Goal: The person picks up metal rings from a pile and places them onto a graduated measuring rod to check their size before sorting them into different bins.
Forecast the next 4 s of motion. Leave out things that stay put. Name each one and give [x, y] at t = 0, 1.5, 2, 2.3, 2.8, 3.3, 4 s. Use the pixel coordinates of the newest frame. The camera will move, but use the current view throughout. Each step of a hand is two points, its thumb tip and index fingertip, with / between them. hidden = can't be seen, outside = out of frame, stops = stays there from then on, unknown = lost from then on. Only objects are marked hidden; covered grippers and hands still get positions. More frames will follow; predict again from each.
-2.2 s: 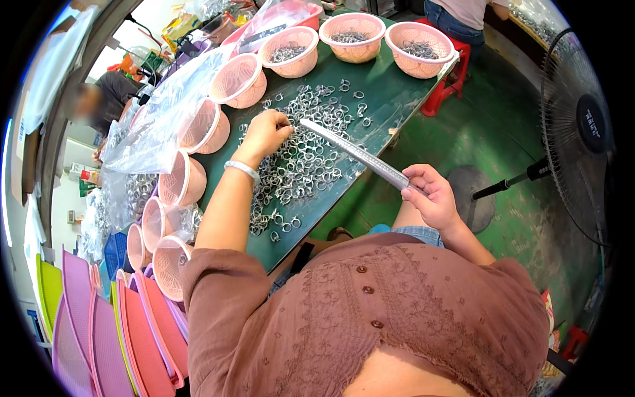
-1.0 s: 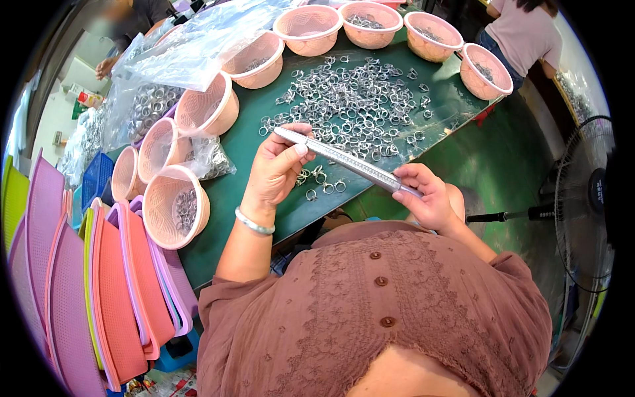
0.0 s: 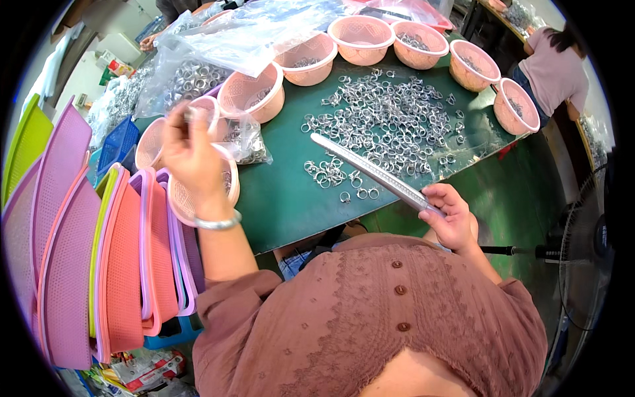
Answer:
graduated metal ring sizing rod: [376, 174] [374, 164] [368, 166] [366, 169] [365, 169] [380, 162] [404, 153]
silver metal ring: hidden [320, 128] [339, 148] [338, 152] [337, 152] [295, 94] hidden
left hand: [200, 112]/[188, 103] [316, 133]/[318, 118] [337, 149]/[329, 115] [339, 157]/[326, 115] [337, 160]/[328, 118] [302, 101]/[272, 71] [305, 42]/[307, 41]
right hand: [422, 214]/[425, 191] [414, 205]/[415, 187] [407, 203]/[409, 185] [407, 205]/[412, 185] [407, 206]/[411, 184] [418, 204]/[423, 183] [436, 201]/[441, 183]

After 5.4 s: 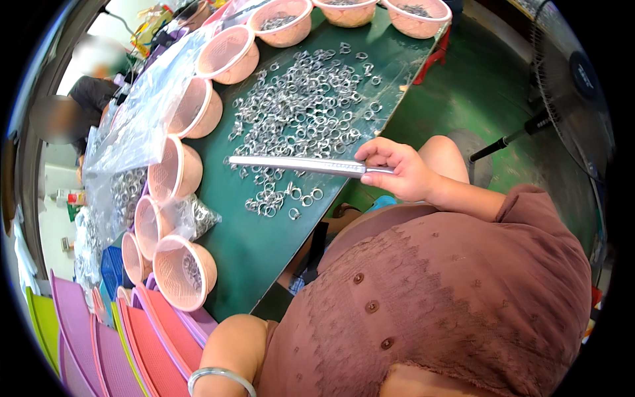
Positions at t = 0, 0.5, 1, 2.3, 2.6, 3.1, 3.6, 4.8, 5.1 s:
graduated metal ring sizing rod: [310, 165] [236, 162] [153, 254] [130, 181] [130, 175] [157, 145] [186, 142] [306, 147] [313, 169]
silver metal ring: hidden hidden hidden hidden hidden hidden hidden [256, 176] [239, 178]
small clear plastic bag of rings: [195, 217] [195, 217] [191, 224] [201, 208] [198, 207] [210, 180] [211, 208] [196, 220] [196, 220]
left hand: outside [194, 366]/[183, 358] [213, 295]/[209, 299] [177, 225]/[175, 226] [168, 221]/[159, 216] [219, 184]/[187, 175] [205, 215]/[201, 216] [247, 178]/[253, 175] [234, 186]/[231, 169]
right hand: [366, 180]/[358, 161] [309, 194]/[295, 177] [195, 225]/[186, 222] [195, 181]/[182, 178] [204, 176]/[180, 172] [228, 162]/[212, 157] [258, 159]/[244, 158] [372, 180]/[364, 171] [376, 193]/[372, 182]

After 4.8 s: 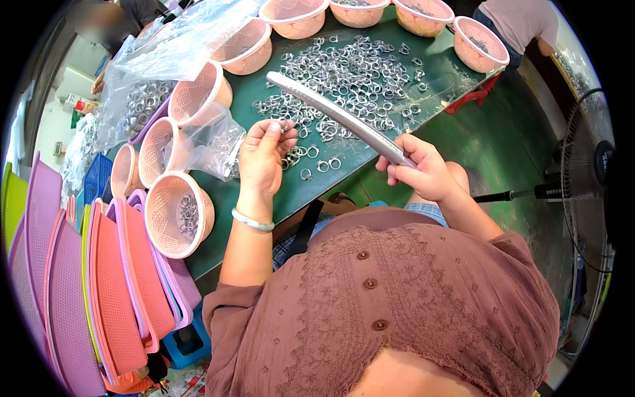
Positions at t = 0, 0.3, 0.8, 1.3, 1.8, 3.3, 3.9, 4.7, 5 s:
graduated metal ring sizing rod: [343, 116] [341, 139] [331, 148] [327, 150] [339, 134] [370, 116] [388, 110] stops
silver metal ring: [283, 126] [268, 121] [301, 136] [296, 141] [242, 88] hidden hidden hidden hidden
left hand: [273, 125]/[281, 124] [259, 126]/[263, 110] [299, 141]/[285, 109] [293, 149]/[296, 130] [240, 92]/[238, 84] [315, 63]/[295, 48] [336, 54]/[325, 41] [350, 73]/[345, 61] [331, 75]/[323, 69]
right hand: [392, 169]/[388, 159] [392, 183]/[391, 172] [380, 185]/[384, 171] [378, 185]/[381, 172] [384, 178]/[389, 164] [404, 166]/[408, 156] [415, 161]/[419, 153] [420, 162]/[423, 155] [419, 164]/[423, 156]

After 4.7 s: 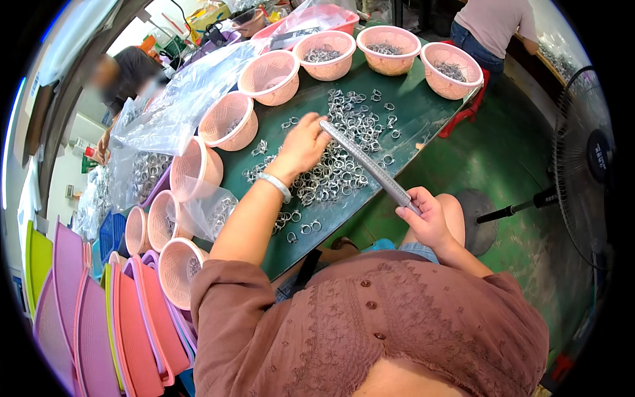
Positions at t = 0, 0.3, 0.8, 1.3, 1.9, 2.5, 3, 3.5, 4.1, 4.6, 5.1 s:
graduated metal ring sizing rod: [370, 166] [366, 168] [358, 172] [346, 184] [336, 199] [324, 208] [324, 216] stops
silver metal ring: hidden hidden hidden hidden [275, 195] [283, 198] [285, 211] [285, 218] stops
left hand: [325, 132]/[320, 118] [309, 136]/[302, 129] [282, 157]/[276, 146] [316, 230]/[306, 215] [270, 199]/[273, 195] [280, 208]/[282, 190] [281, 219]/[281, 201] [285, 226]/[282, 205] stops
right hand: [399, 210]/[402, 202] [398, 212]/[402, 203] [392, 216]/[395, 207] [383, 225]/[385, 215] [379, 236]/[382, 224] [368, 241]/[372, 230] [370, 243]/[374, 231] stops

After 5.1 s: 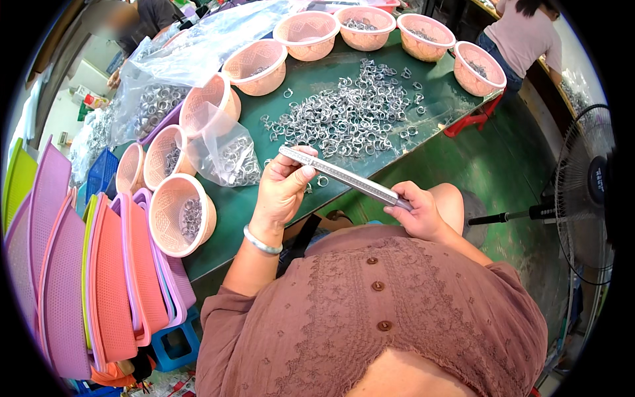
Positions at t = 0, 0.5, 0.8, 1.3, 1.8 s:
silver metal ring: [314, 163] [313, 164] [313, 164] [260, 133] [252, 125]
left hand: [309, 169]/[311, 151] [311, 172]/[311, 154] [311, 173]/[312, 155] [263, 142]/[261, 129] [265, 132]/[238, 111]

